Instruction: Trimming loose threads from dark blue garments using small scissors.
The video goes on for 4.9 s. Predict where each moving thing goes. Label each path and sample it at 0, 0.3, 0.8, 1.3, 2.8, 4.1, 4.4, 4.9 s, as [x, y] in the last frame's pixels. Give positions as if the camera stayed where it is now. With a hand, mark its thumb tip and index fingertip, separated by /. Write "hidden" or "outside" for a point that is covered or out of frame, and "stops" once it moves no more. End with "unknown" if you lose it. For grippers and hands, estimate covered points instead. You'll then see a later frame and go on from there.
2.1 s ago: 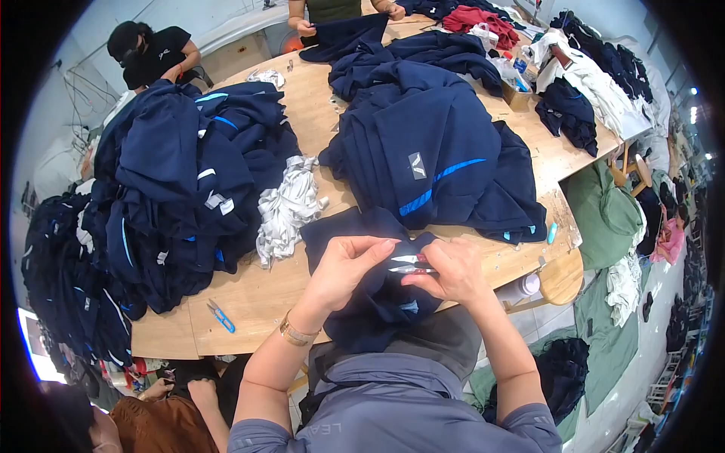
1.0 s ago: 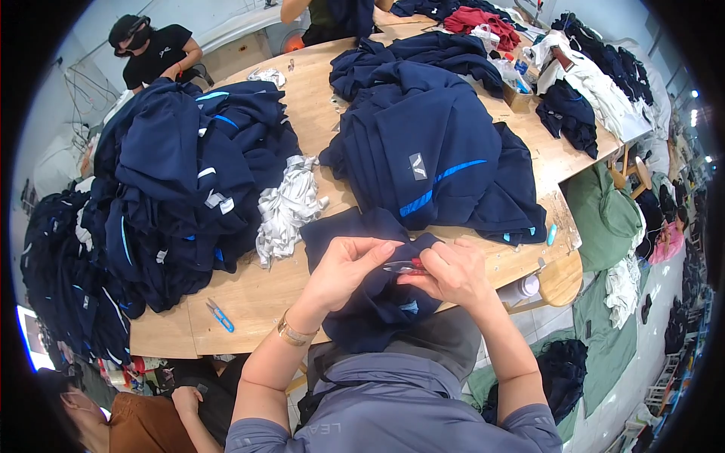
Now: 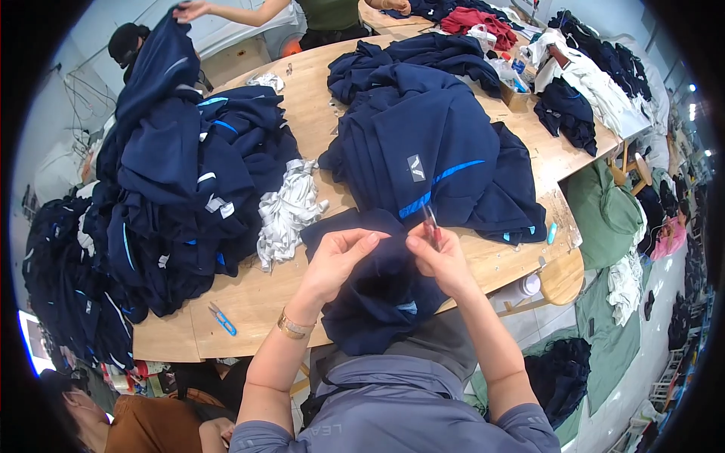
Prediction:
red-handled thread snips: [431, 224] [411, 264] [390, 310] [418, 257] [435, 229] [537, 267] stops
navy garment with blue stripes: [374, 283] [372, 282] [369, 281] [372, 283] [367, 279] [384, 273] [390, 273] [392, 269]
left hand: [376, 238]/[388, 241] [373, 234]/[383, 241] [369, 231]/[381, 237] [372, 234]/[382, 237] [305, 244]/[297, 232] [349, 289]/[345, 306] [318, 240]/[305, 244] [267, 206]/[271, 217]
right hand: [412, 237]/[409, 244] [395, 267]/[394, 248] [383, 296]/[378, 282] [406, 270]/[425, 264] [417, 236]/[415, 236] [511, 256]/[518, 257] [521, 256]/[525, 256] [523, 256]/[524, 255]

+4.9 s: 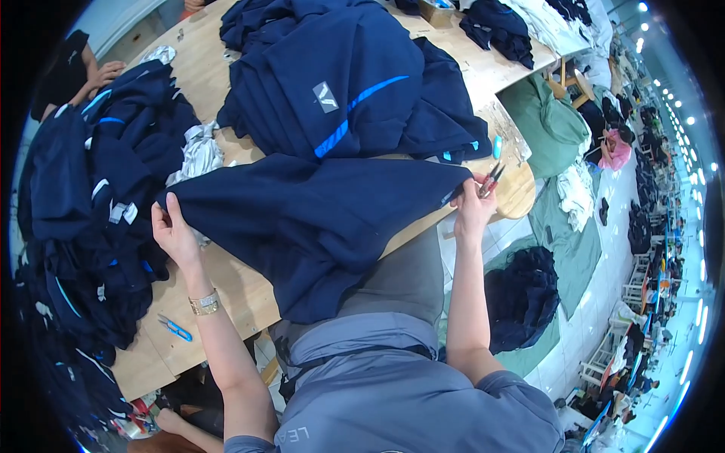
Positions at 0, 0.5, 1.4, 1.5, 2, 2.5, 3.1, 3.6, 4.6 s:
red-handled thread snips: [489, 181] [478, 187] [391, 195] [388, 195] [369, 194] [348, 213] [354, 208] [365, 207] [380, 190]
navy garment with blue stripes: [317, 224] [341, 228] [341, 228] [341, 228] [331, 242] [324, 248] [323, 245] [327, 244] [332, 244]
left hand: [168, 193]/[176, 204] [373, 292]/[363, 287] [317, 209]/[294, 173] [341, 214]/[341, 183] [290, 187]/[301, 188] [287, 191]/[309, 192] [298, 202]/[303, 199] [309, 205]/[310, 193] [316, 207]/[317, 194]
right hand: [468, 176]/[470, 175] [455, 181]/[457, 178] [365, 212]/[366, 207] [360, 221]/[359, 214] [356, 209]/[375, 203] [332, 225]/[367, 219] [344, 226]/[366, 213] [334, 217]/[338, 200] [351, 192]/[355, 191]

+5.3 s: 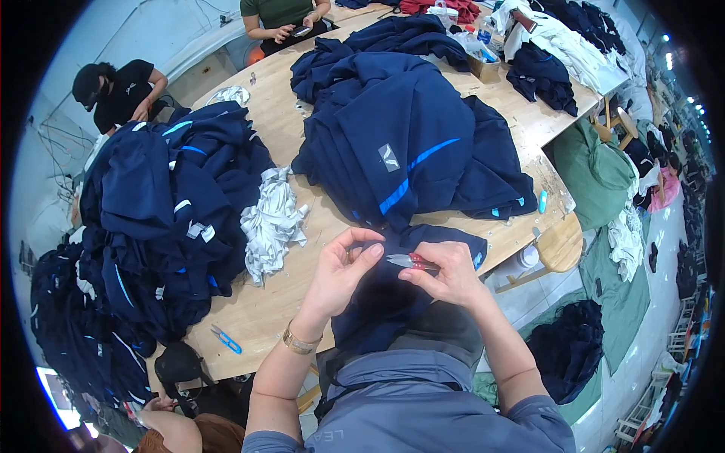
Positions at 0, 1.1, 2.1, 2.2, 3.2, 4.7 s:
red-handled thread snips: [411, 262] [481, 205] [451, 243] [446, 243] [408, 272] [393, 239]
navy garment with blue stripes: [385, 289] [394, 274] [395, 278] [395, 278] [399, 274] [390, 288]
left hand: [379, 248]/[381, 241] [358, 238]/[347, 230] [354, 273]/[369, 272] [352, 273]/[367, 272] [381, 278]/[386, 266] [357, 269]/[363, 288]
right hand: [401, 276]/[424, 267] [449, 216]/[467, 223] [434, 237]/[446, 239] [426, 242]/[439, 245] [405, 283]/[421, 284] [390, 257]/[396, 235]

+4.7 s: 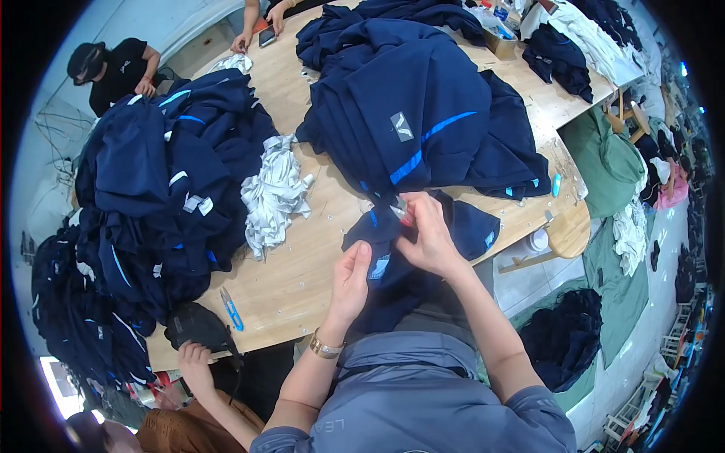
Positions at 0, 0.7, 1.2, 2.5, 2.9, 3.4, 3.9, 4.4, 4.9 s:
red-handled thread snips: [403, 214] [495, 216] [509, 210] [569, 252] [534, 239] [486, 225] [458, 220] [473, 222] [375, 287]
navy garment with blue stripes: [399, 266] [398, 253] [397, 255] [376, 257] [396, 261] [390, 257] [388, 261] [389, 261] [396, 258]
left hand: [365, 245]/[371, 265] [330, 269]/[334, 267] [314, 262]/[310, 261] [242, 342]/[239, 316] [329, 228]/[320, 210] [334, 205]/[358, 217] [302, 218]/[299, 225] [351, 214]/[336, 213] [318, 215]/[313, 205]
right hand: [400, 232]/[407, 209] [476, 209]/[482, 212] [481, 219]/[493, 220] [550, 250]/[559, 247] [515, 242]/[525, 255] [463, 225]/[473, 231] [440, 221]/[454, 224] [450, 219]/[460, 225] [372, 286]/[387, 284]

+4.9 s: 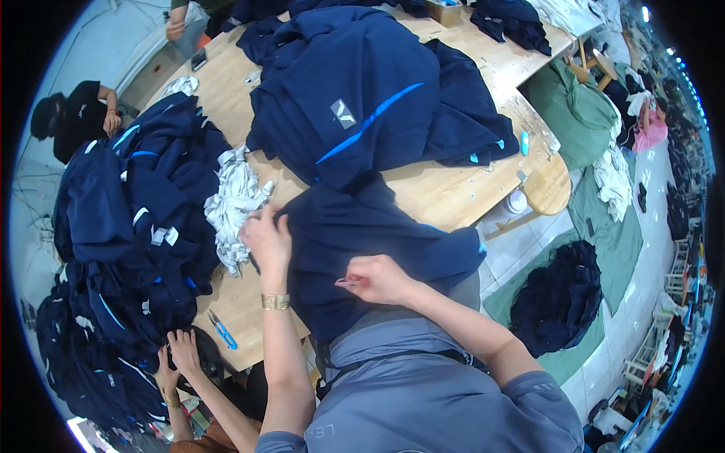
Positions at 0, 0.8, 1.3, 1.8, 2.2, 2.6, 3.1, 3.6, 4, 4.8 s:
red-handled thread snips: [351, 282] [420, 313] [415, 302] [413, 231] [421, 208] [344, 201] [435, 176] [519, 164] [519, 186] [471, 206]
navy garment with blue stripes: [368, 249] [360, 260] [363, 264] [358, 256] [350, 258] [332, 254] [354, 244] [260, 189] [64, 202] [87, 202]
left hand: [283, 220]/[277, 211] [334, 180]/[334, 182] [351, 203]/[330, 207] [329, 219]/[328, 222] [285, 263]/[273, 269] [365, 276]/[366, 266] [349, 267]/[309, 239] [151, 178]/[158, 159] unknown
right hand: [348, 281]/[363, 277] [417, 301]/[428, 301] [401, 297]/[419, 297] [392, 227]/[399, 232] [393, 210]/[401, 213] [323, 226]/[353, 224] [397, 186]/[422, 196] [497, 156]/[477, 150] [502, 174]/[494, 173] [447, 200]/[447, 215]

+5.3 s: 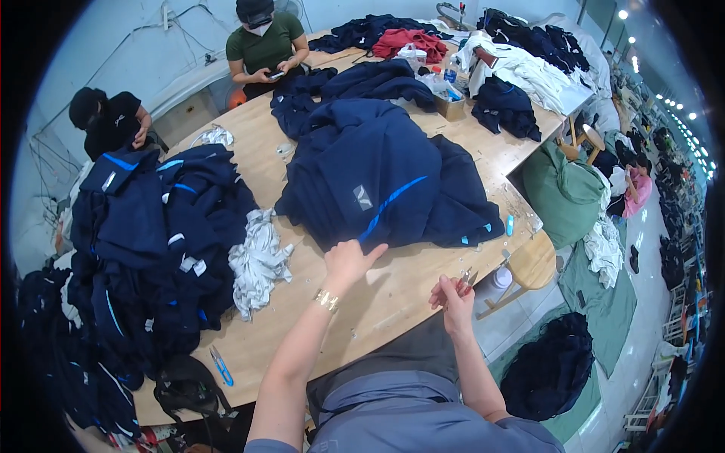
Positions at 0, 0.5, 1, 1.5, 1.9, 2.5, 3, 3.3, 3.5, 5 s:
red-handled thread snips: [463, 283] [459, 288] [490, 271] [458, 231] [396, 297] [392, 324] [376, 283] [380, 309] [385, 302] [382, 280]
navy garment with blue stripes: [368, 176] [364, 177] [362, 191] [307, 265] [322, 283] [327, 290] [334, 285] stops
left hand: [379, 246]/[358, 255] [377, 227]/[367, 219] [277, 263]/[263, 263] [110, 328]/[92, 327] [240, 299]/[239, 302] [234, 317]/[243, 315] [316, 288]/[327, 279] [313, 286]/[325, 290] [309, 285]/[323, 286] [322, 294]/[332, 280]
right hand: [442, 277]/[445, 294] [437, 281]/[441, 300] [467, 264]/[462, 273] [431, 218]/[442, 222] [377, 305]/[397, 300] [382, 331]/[397, 326] [353, 283]/[352, 272] [353, 312]/[355, 306] [362, 312]/[366, 300] [354, 283]/[370, 281]

